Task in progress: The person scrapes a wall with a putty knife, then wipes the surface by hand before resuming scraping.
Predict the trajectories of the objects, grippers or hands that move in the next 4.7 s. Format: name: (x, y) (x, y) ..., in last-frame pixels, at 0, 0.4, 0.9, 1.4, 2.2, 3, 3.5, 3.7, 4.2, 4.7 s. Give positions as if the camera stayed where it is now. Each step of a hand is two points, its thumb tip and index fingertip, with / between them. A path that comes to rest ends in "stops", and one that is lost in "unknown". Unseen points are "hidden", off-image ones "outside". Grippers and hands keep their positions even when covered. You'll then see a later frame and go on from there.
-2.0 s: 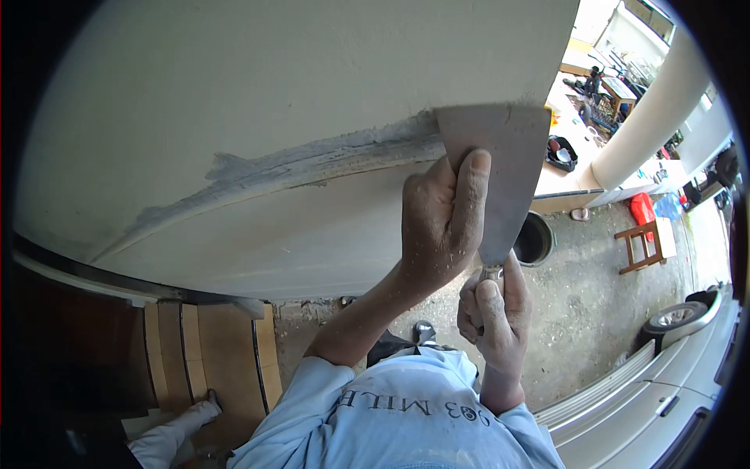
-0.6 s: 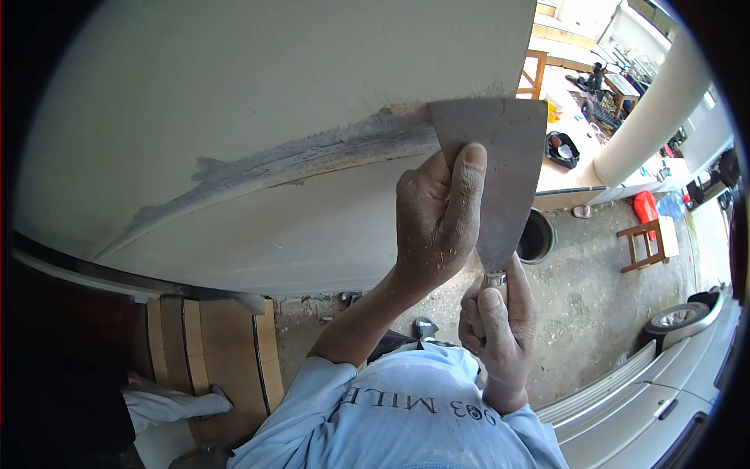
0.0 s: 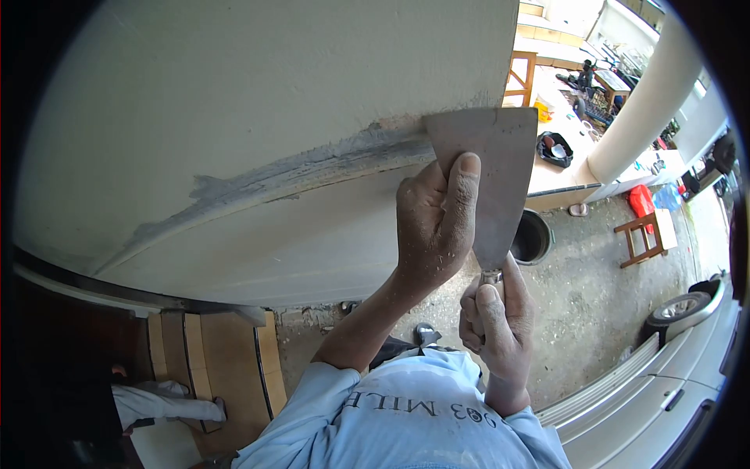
wide metal putty knife: (492, 184) (490, 172) (484, 169) (481, 171) (473, 178) (470, 185) (472, 192) (472, 190) (464, 180) (467, 181)
left hand: (468, 152)/(482, 179) (465, 151)/(481, 184) (453, 153)/(473, 176) (448, 148)/(468, 179) (441, 156)/(461, 186) (437, 163)/(454, 191) (441, 166)/(459, 196) (443, 167)/(458, 197) (430, 160)/(443, 198) (437, 165)/(450, 195)
right hand: (485, 289)/(484, 242) (483, 284)/(485, 235) (475, 289)/(478, 240) (470, 287)/(475, 236) (466, 296)/(471, 246) (462, 300)/(468, 248) (462, 300)/(464, 257) (461, 297)/(462, 254) (453, 289)/(456, 243) (456, 289)/(456, 243)

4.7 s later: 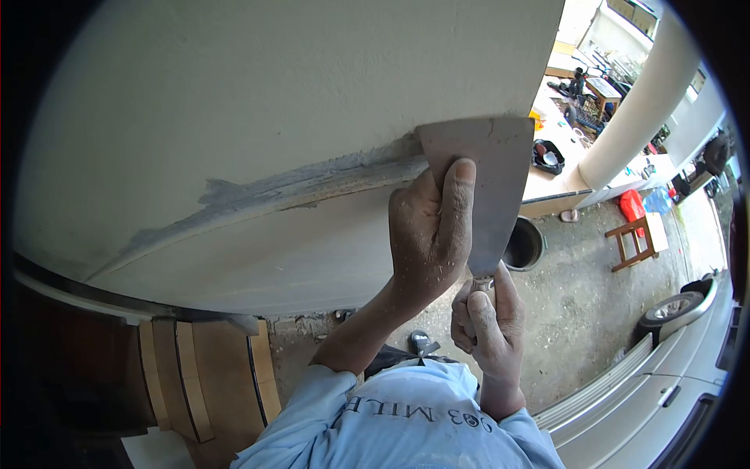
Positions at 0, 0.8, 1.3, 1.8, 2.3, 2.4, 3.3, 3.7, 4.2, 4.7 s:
wide metal putty knife: (487, 192) (484, 192) (492, 198) (497, 200) (500, 200) (499, 195) (508, 198) (506, 186) (507, 187) (500, 186)
left hand: (467, 178)/(474, 206) (465, 172)/(470, 216) (471, 178)/(480, 209) (477, 177)/(483, 209) (477, 170)/(490, 198) (479, 170)/(491, 197) (484, 167)/(494, 194) (484, 165)/(492, 198) (484, 169)/(496, 198) (480, 160)/(491, 187)
right hand: (475, 296)/(471, 252) (480, 306)/(477, 256) (480, 304)/(479, 255) (485, 309)/(481, 260) (490, 308)/(485, 263) (489, 303)/(486, 258) (493, 306)/(493, 257) (488, 300)/(488, 254) (489, 299)/(486, 256) (485, 296)/(480, 253)

